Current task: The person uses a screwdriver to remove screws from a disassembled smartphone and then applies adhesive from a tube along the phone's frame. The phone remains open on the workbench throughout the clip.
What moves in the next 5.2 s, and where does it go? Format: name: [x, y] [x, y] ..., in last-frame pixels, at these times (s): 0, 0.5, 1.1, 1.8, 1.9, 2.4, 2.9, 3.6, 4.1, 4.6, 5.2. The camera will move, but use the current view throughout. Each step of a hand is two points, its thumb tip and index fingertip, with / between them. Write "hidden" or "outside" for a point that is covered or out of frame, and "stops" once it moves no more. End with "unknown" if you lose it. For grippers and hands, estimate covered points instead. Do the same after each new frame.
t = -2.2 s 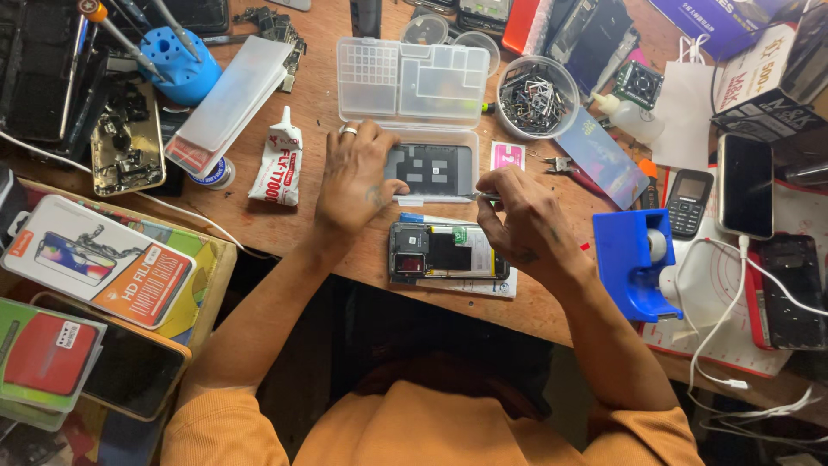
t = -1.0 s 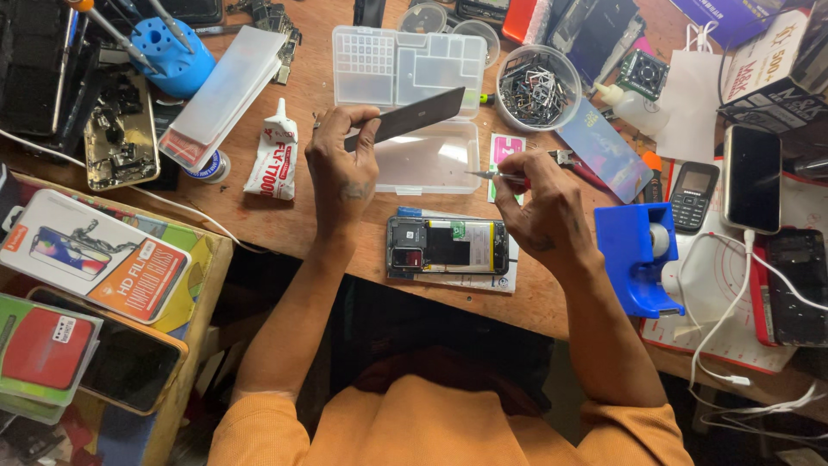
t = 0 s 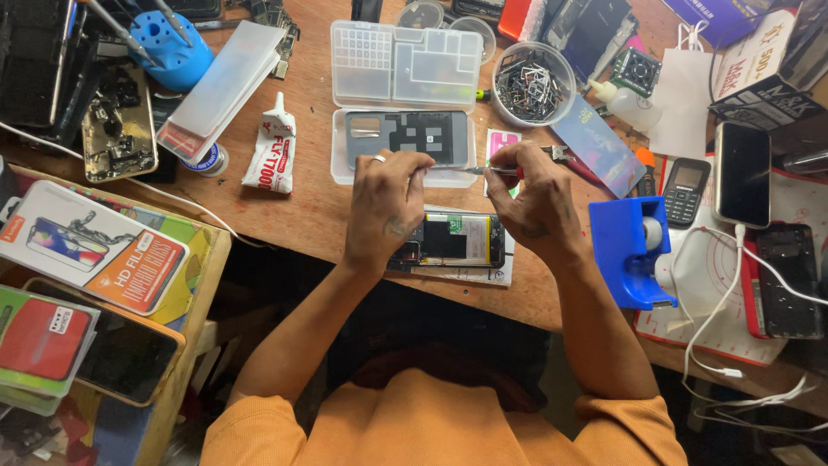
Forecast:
red and silver screwdriver: [492, 170] [493, 167] [492, 172] [553, 241] [552, 248] [543, 249] [543, 251] [541, 254] [539, 253] [536, 254] [531, 254]
left hand: [420, 170]/[430, 165] [417, 176]/[426, 166] [418, 178]/[425, 162] [417, 183]/[438, 180] [418, 181]/[437, 180] [421, 180]/[434, 181] [420, 180]/[434, 181] [430, 190]/[441, 191] stops
right hand: [488, 171]/[498, 162] [487, 170]/[494, 163] [485, 171]/[492, 166] [547, 242]/[561, 233] [548, 249]/[561, 240] [540, 250]/[550, 242] [541, 251]/[552, 243] [538, 257]/[545, 246] [537, 256]/[545, 245] [532, 258]/[540, 247] [525, 256]/[532, 244]

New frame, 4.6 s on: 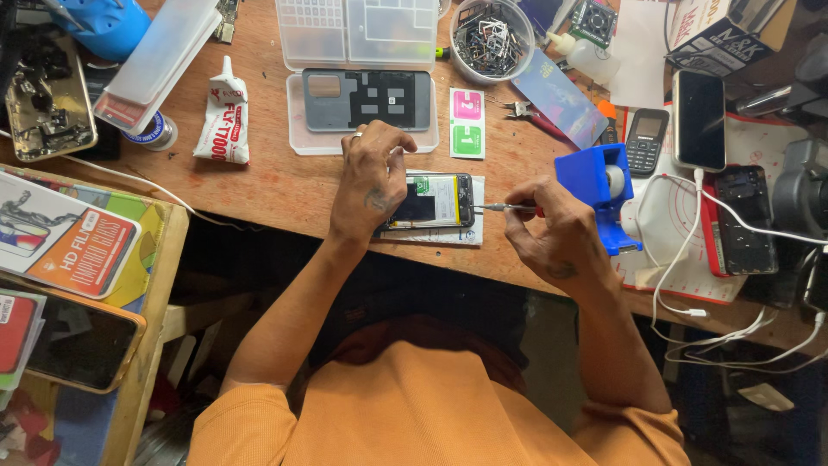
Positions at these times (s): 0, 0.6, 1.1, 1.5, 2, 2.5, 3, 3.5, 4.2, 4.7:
red and silver screwdriver: [511, 207] [506, 207] [495, 205] [486, 203] [498, 190] [451, 125] [450, 128] [511, 172] [510, 210] [510, 211]
left hand: [399, 151]/[413, 153] [401, 153]/[413, 152] [401, 151]/[414, 152] [399, 151]/[413, 151] [399, 147]/[413, 137] [394, 146]/[403, 119] stops
right hand: [508, 211]/[515, 199] [500, 210]/[507, 196] [475, 200]/[484, 175] [489, 188]/[494, 184] [480, 196]/[493, 180] [441, 127]/[454, 117] [435, 131]/[448, 123] [498, 174]/[514, 163] [500, 215]/[513, 204] [500, 216]/[514, 204]

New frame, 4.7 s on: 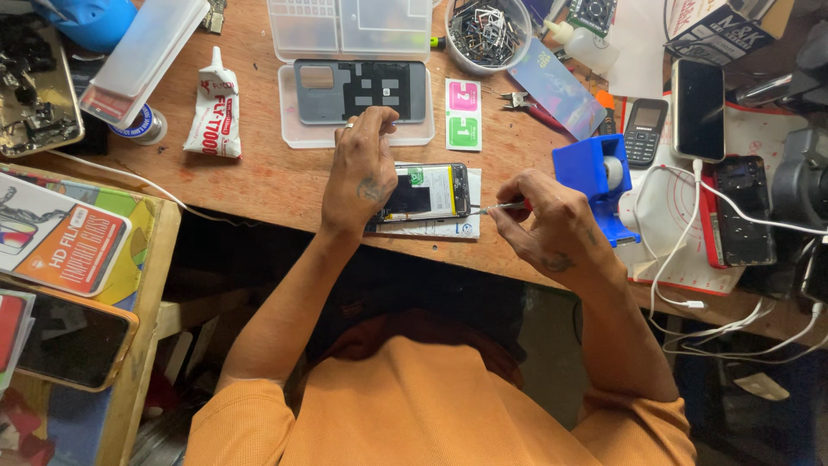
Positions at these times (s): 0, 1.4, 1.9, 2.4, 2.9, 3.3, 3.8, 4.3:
red and silver screwdriver: [503, 207] [501, 204] [501, 206] [490, 207] [483, 209] [478, 210] [487, 173] [494, 142]
left hand: [383, 140]/[396, 118] [384, 141]/[395, 120] [384, 140]/[396, 120] [385, 140]/[396, 119] [384, 140]/[397, 119] [384, 139]/[397, 119] [382, 139]/[395, 119] [355, 126]/[365, 100]
right hand: [493, 211]/[507, 200] [487, 209]/[500, 198] [488, 210]/[499, 198] [479, 207]/[484, 175] [477, 198]/[482, 183] [491, 202]/[485, 166] [478, 209]/[481, 189] [492, 147]/[502, 141]

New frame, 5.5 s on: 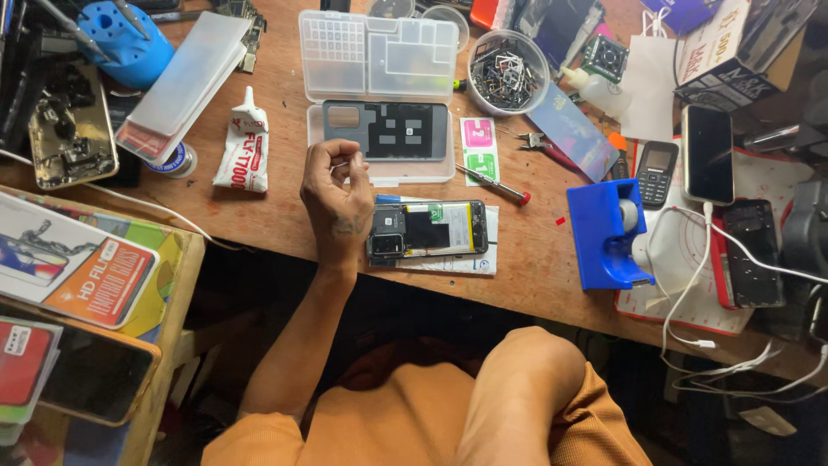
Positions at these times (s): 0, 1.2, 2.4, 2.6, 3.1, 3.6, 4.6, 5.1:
white and red adhesive tube: [245, 150] [227, 136] [449, 217] [462, 223] [498, 206] [505, 203] [538, 190] [536, 186]
open smartphone with exposed battery: [428, 230] [428, 230] [428, 230] [428, 230] [428, 230] [428, 230] [434, 233] [439, 245]
small white tube cap: [250, 95] [235, 98] [411, 214] [416, 218] [379, 196] [347, 178] hidden hidden
left hand: [358, 151]/[358, 145] [232, 137]/[219, 130] [407, 192]/[392, 225] [426, 218]/[426, 209] [370, 195]/[373, 191] [340, 177]/[342, 171] [440, 265]/[418, 200] [448, 245]/[425, 208]
right hand: [385, 394]/[362, 365] [436, 176]/[439, 149] [440, 234]/[447, 215] [442, 232]/[446, 215] [491, 202]/[494, 193] [499, 200]/[504, 190] [537, 179]/[539, 173] [538, 175]/[538, 169]

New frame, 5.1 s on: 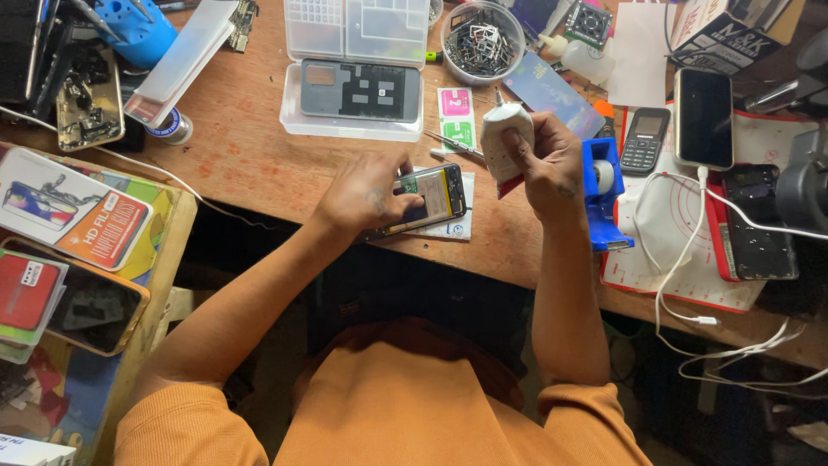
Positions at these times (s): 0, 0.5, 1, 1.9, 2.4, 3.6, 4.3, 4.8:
white and red adhesive tube: [506, 142] [501, 160] [475, 162] [468, 158] [465, 164] [461, 193] [463, 212] [461, 222]
open smartphone with exposed battery: [411, 202] [392, 197] stops
left hand: [425, 206]/[405, 172] [389, 179]/[390, 168] stops
right hand: [509, 132]/[512, 129] [505, 153]/[505, 147] [472, 169]/[474, 156] [469, 167]/[466, 152] [467, 171]/[462, 156] [464, 200]/[453, 188] [467, 213]/[457, 204] [464, 226]/[457, 217]

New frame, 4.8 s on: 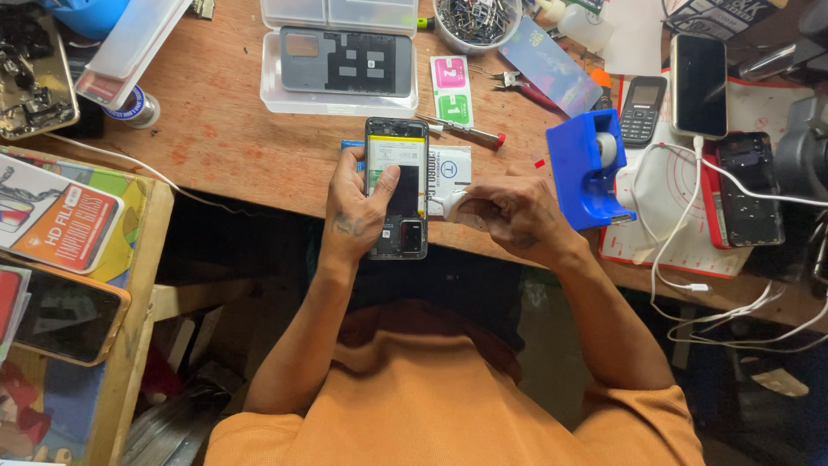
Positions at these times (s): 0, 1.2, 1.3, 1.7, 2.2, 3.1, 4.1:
white and red adhesive tube: [466, 207] [465, 233] [465, 235] [465, 240] [467, 245] [463, 247] [475, 237]
open smartphone with exposed battery: [396, 188] [394, 184] [394, 184] [392, 182] [389, 176] [383, 167] [383, 167]
left hand: [396, 165]/[389, 156] [394, 158]/[384, 149] [393, 159]/[383, 150] [389, 157]/[382, 148] [384, 153]/[373, 145] [375, 149]/[360, 145] [372, 150]/[361, 147]
right hand: [468, 211]/[461, 202] [469, 236]/[464, 225] [470, 237]/[463, 227] [470, 244]/[464, 231] [473, 247]/[466, 238] [462, 246]/[460, 237] [472, 238]/[472, 228]

